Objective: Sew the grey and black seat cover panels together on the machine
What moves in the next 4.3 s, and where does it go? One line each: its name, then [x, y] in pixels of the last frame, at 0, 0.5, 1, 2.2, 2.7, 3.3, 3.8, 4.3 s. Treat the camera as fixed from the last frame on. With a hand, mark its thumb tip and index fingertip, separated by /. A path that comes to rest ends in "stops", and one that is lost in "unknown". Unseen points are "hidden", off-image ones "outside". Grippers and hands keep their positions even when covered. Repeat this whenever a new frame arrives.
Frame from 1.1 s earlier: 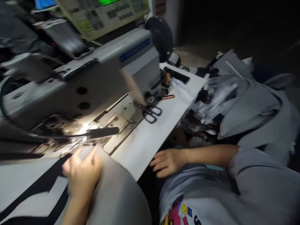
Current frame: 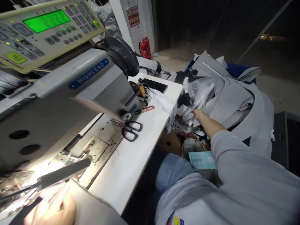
grey and black seat cover: hidden [87, 223] hidden outside outside outside outside outside
narrow white strip with black edge: hidden [191, 117] [149, 178] [116, 151] outside outside outside hidden

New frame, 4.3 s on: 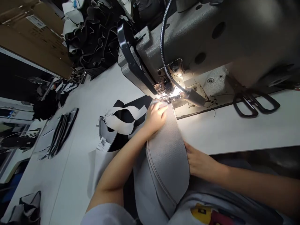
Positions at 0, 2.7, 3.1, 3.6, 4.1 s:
grey and black seat cover: [148, 156] [144, 159] [143, 165] [139, 143] [139, 142]
right hand: [181, 163]/[177, 167] [184, 148]/[177, 146] [176, 145]/[171, 146] [183, 132]/[174, 132] [185, 132]/[172, 133]

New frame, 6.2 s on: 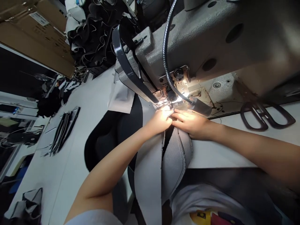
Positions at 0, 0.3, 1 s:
grey and black seat cover: [143, 150] [138, 151] [132, 135]
left hand: [168, 117]/[175, 116] [163, 122]/[168, 110] [167, 125]/[169, 123]
right hand: [182, 126]/[171, 122] [186, 128]/[187, 133] [173, 134]/[173, 134]

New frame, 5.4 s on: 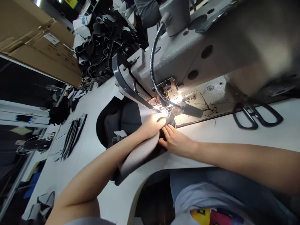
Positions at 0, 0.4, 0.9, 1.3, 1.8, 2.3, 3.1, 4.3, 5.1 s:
grey and black seat cover: [132, 128] [136, 132] [137, 133] [137, 132] [130, 130] [132, 130] [133, 130] [133, 134] [130, 136]
left hand: [164, 120]/[168, 118] [166, 125]/[170, 116] [168, 122]/[171, 117] [168, 119]/[171, 117] [160, 127]/[160, 130] [164, 132]/[170, 124] [167, 123]/[170, 114] [162, 127]/[164, 123] [168, 123]/[172, 116]
right hand: [166, 140]/[164, 138] [173, 146]/[171, 141] [175, 142]/[172, 139] [175, 140]/[171, 138] unknown

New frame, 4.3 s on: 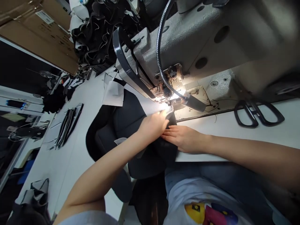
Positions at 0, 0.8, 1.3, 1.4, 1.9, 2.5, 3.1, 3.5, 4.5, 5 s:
grey and black seat cover: [130, 125] [127, 127] [128, 129] [128, 132] [126, 128] [130, 127] [130, 129] [128, 124] [126, 118] [121, 112]
left hand: [161, 120]/[163, 117] [167, 117]/[172, 111] [150, 154]/[152, 143] [152, 159]/[157, 150] [161, 122]/[166, 121] [162, 126]/[168, 121] [161, 128]/[169, 123] [161, 118]/[168, 113] [165, 117]/[171, 114] [165, 109]/[168, 109]
right hand: [172, 142]/[160, 137] [175, 132]/[166, 131] [164, 146]/[152, 138] [168, 151]/[156, 146] [173, 156]/[159, 149] [169, 153]/[163, 152] [166, 152]/[161, 151] [169, 149]/[163, 142] [169, 143]/[164, 131] [170, 135]/[166, 126]

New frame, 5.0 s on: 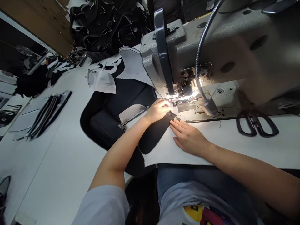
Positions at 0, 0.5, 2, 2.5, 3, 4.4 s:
grey and black seat cover: [124, 106] [126, 102] [112, 133] [118, 125] [129, 141] [129, 150]
left hand: [171, 109]/[172, 110] [170, 99]/[172, 99] [129, 135]/[131, 132] [150, 101]/[146, 109] [163, 136]/[156, 149] [157, 116]/[159, 118]
right hand: [174, 136]/[170, 126] [175, 135]/[169, 127] [169, 131]/[163, 131] [170, 129]/[162, 126] [170, 129]/[163, 127] [163, 119]/[167, 119]

